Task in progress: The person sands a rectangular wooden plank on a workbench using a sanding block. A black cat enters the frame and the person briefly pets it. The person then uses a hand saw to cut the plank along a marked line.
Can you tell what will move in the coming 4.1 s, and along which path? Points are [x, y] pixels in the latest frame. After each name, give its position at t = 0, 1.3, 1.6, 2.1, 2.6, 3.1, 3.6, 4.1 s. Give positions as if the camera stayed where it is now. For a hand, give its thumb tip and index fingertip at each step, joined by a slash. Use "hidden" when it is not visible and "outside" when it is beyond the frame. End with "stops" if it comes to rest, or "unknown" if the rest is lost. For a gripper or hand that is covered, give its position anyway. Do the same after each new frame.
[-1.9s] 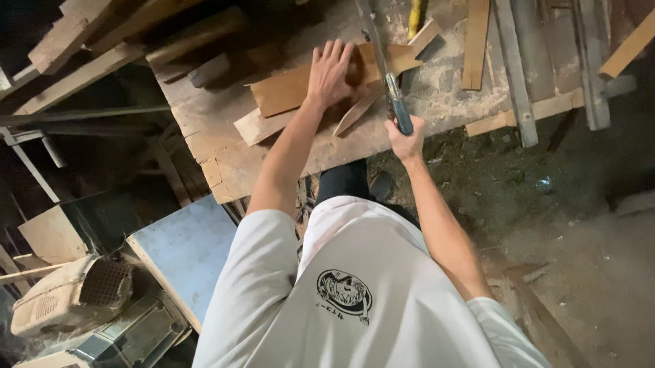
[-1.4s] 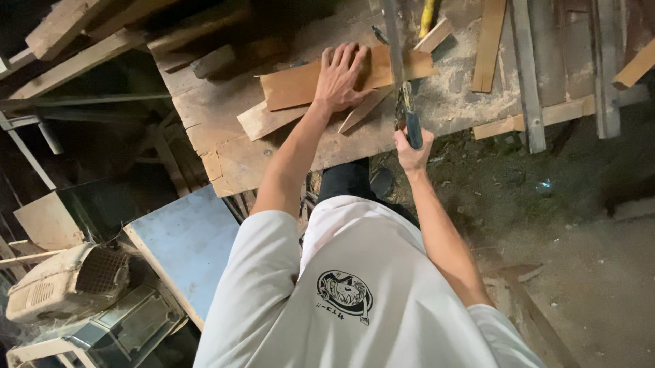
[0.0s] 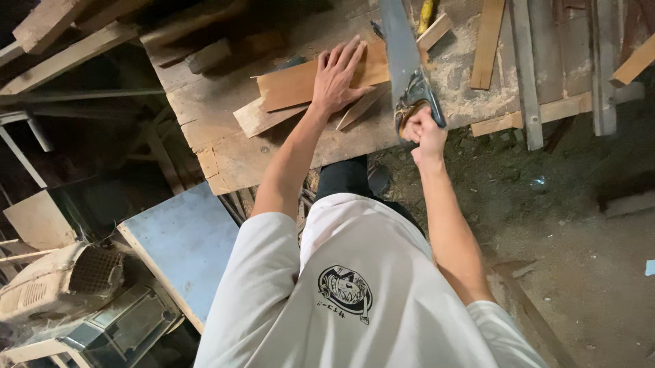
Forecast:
hand saw with dark handle: [407, 63] [402, 102] [404, 106] [412, 121] [420, 130] [434, 137] [428, 138] [408, 118]
left hand: [372, 90]/[361, 42] [362, 78]/[340, 41] [361, 79]/[341, 40] [359, 74]/[341, 35] [361, 75]/[338, 37] [362, 73]/[336, 35] [360, 74]/[336, 36] [365, 79]/[341, 40]
right hand: [414, 117]/[421, 125] [417, 162]/[423, 170] [416, 167]/[422, 175] [430, 188]/[434, 197] [440, 199]/[447, 209] [459, 208]/[468, 219] [459, 213]/[464, 221] [422, 183]/[427, 190]

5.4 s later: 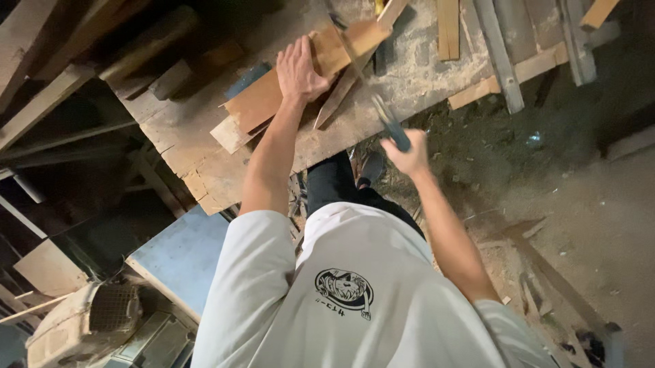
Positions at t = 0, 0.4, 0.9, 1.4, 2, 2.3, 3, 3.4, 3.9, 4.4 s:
hand saw with dark handle: [368, 85] [378, 98] [378, 103] [370, 85] [366, 74] [379, 99] [378, 94] [380, 96] [386, 97] [412, 52]
right hand: [385, 139]/[396, 149] [396, 157]/[407, 168] [395, 158]/[406, 167] [388, 150]/[397, 160] [386, 136]/[392, 144] [400, 157]/[409, 162] [396, 154]/[405, 162] [401, 155]/[409, 162] [409, 159]/[415, 164] [416, 108]/[422, 122]

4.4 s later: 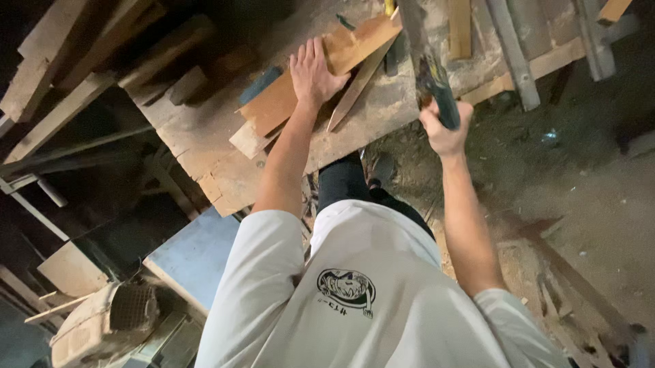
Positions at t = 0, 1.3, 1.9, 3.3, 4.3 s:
hand saw with dark handle: [422, 53] [384, 95] [393, 96] [398, 83] [392, 96]
left hand: [346, 74]/[320, 37] [344, 75]/[319, 34] [346, 71]/[316, 37] [344, 72]/[319, 28] [332, 73]/[315, 36]
right hand: [426, 110]/[433, 124] [403, 155]/[413, 163] [413, 157]/[420, 165] [431, 133]/[435, 146] [416, 159]/[422, 167]

